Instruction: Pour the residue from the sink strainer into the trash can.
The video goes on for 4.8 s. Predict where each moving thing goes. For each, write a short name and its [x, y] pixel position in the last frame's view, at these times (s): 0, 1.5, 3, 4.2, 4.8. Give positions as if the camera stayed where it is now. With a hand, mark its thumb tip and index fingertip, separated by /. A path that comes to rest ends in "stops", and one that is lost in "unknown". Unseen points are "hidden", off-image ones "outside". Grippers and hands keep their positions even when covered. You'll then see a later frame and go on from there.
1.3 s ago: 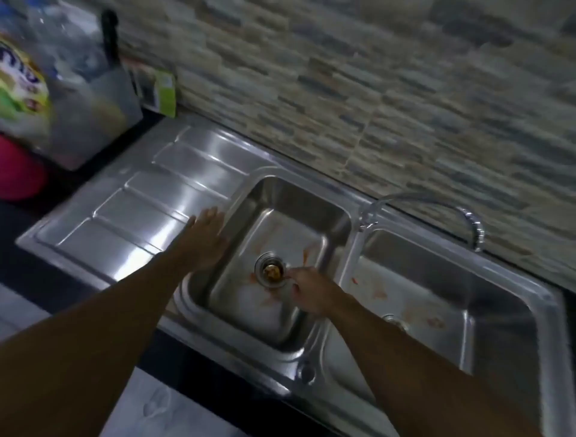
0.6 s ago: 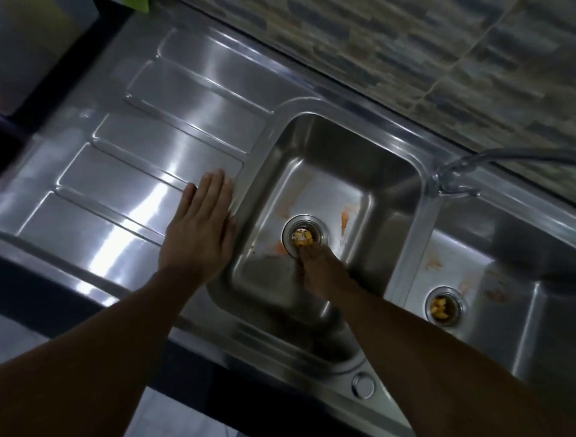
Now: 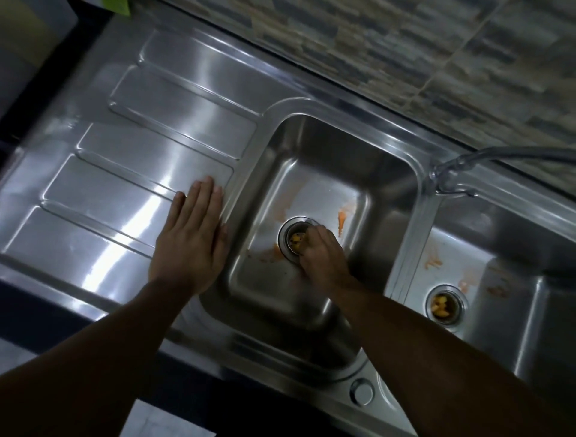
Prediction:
metal sink strainer cup: [298, 240] [418, 324] [415, 328] stops
metal sink strainer cup: [444, 306] [444, 306] [449, 307] [470, 355] [477, 359]
left hand: [226, 227]/[217, 188] [426, 297]/[426, 257] [438, 297]/[432, 262] [428, 292]/[429, 257] [448, 354]/[445, 307]
right hand: [303, 261]/[299, 247] [415, 347]/[429, 307] [448, 331]/[450, 320] [466, 377]/[479, 342] [549, 389]/[551, 362]

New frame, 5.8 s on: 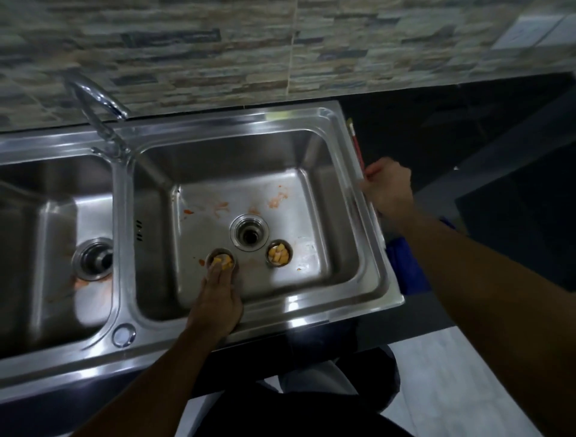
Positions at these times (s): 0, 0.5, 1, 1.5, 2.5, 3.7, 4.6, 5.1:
metal sink strainer cup: [221, 262] [221, 262] [225, 262] [242, 264] [435, 400] [382, 377] [380, 380] [377, 381]
thin red paintbrush: [360, 160] [277, 236] [278, 303] [301, 300] outside outside outside [397, 432]
left hand: [230, 288]/[228, 264] [210, 277]/[204, 263] [226, 278]/[219, 244] [246, 285]/[247, 246] [434, 426]/[447, 388] [378, 389]/[393, 369] [376, 392]/[390, 371] [374, 397]/[386, 374]
right hand: [359, 182]/[367, 178] [274, 256]/[264, 250] [268, 286]/[267, 276] [296, 287]/[296, 276] outside [403, 424]/[403, 412] [393, 413]/[394, 403] [391, 409]/[390, 397]

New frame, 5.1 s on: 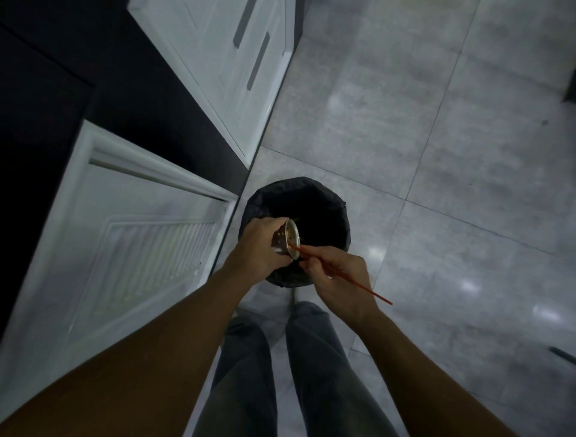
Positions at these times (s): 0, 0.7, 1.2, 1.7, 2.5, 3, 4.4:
metal sink strainer cup: [287, 239] [287, 245] [287, 244] [280, 245] [115, 252] hidden outside
thin red paintbrush: [338, 272] [338, 278] [344, 281] [355, 277] [438, 292] hidden outside
left hand: [294, 261]/[287, 220] [294, 263]/[286, 224] [289, 264]/[290, 228] [283, 262]/[281, 226] [181, 322]/[65, 181] unknown
right hand: [312, 256]/[299, 246] [314, 263]/[302, 253] [316, 268]/[304, 258] [331, 266]/[321, 256] [366, 253]/[321, 223] unknown

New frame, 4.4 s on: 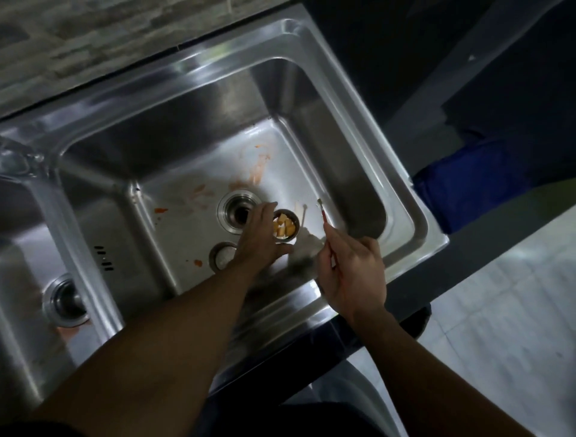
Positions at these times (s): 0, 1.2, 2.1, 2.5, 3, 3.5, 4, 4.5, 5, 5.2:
metal sink strainer cup: [284, 225] [493, 284] [456, 311] [428, 312] [416, 308] [413, 309] [415, 311] [415, 313] [409, 314] [410, 318]
thin red paintbrush: [331, 243] outside [512, 368] [472, 363] [461, 354] [448, 351] [452, 346] [451, 355] [447, 363] [441, 357]
left hand: [293, 249]/[275, 206] [505, 322]/[498, 267] [453, 329]/[463, 301] [425, 325]/[435, 298] [412, 320]/[421, 298] [411, 321]/[418, 298] [413, 324]/[419, 300] [412, 325]/[419, 301] [407, 327]/[414, 302] [406, 331]/[415, 307]
right hand: [326, 245]/[323, 226] outside [504, 347]/[493, 339] [463, 341]/[454, 332] [450, 339]/[445, 332] [437, 336]/[434, 328] [440, 327]/[438, 320] [436, 335]/[438, 328] [436, 347]/[433, 339] [431, 341]/[429, 334]

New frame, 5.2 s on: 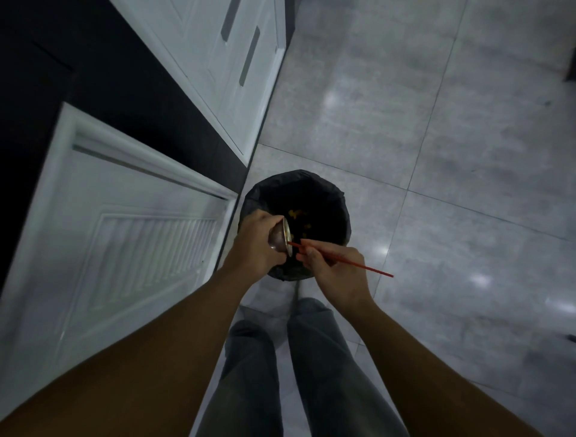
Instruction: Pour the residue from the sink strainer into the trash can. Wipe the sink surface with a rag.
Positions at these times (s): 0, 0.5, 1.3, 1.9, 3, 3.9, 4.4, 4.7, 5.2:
metal sink strainer cup: [281, 236] [269, 241] hidden outside outside outside stops
thin red paintbrush: [338, 259] [365, 276] hidden outside outside hidden outside outside outside
left hand: [286, 257]/[280, 216] [280, 266]/[258, 214] unknown
right hand: [311, 250]/[304, 241] [341, 262]/[335, 252] unknown

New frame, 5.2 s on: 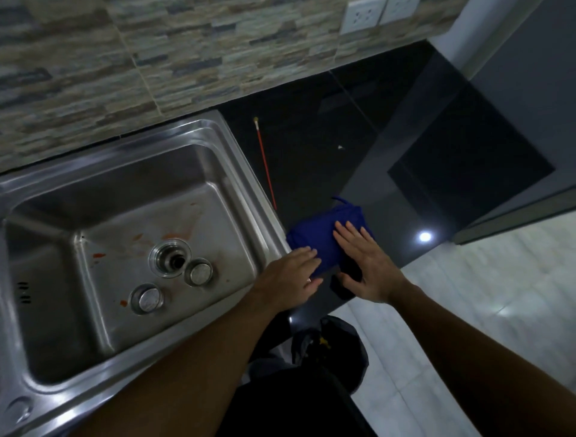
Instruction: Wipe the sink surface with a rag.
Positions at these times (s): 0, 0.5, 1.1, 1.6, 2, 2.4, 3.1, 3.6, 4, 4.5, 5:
blue rag: [324, 236] [326, 234] [228, 274] [9, 331] [10, 389] outside outside outside outside outside outside
left hand: [316, 282]/[314, 260] [312, 261]/[314, 256] [196, 294]/[199, 271] outside outside outside outside outside outside outside outside
right hand: [338, 273]/[337, 228] [320, 266]/[327, 219] [252, 284]/[224, 258] [31, 348]/outside outside outside outside outside outside outside outside

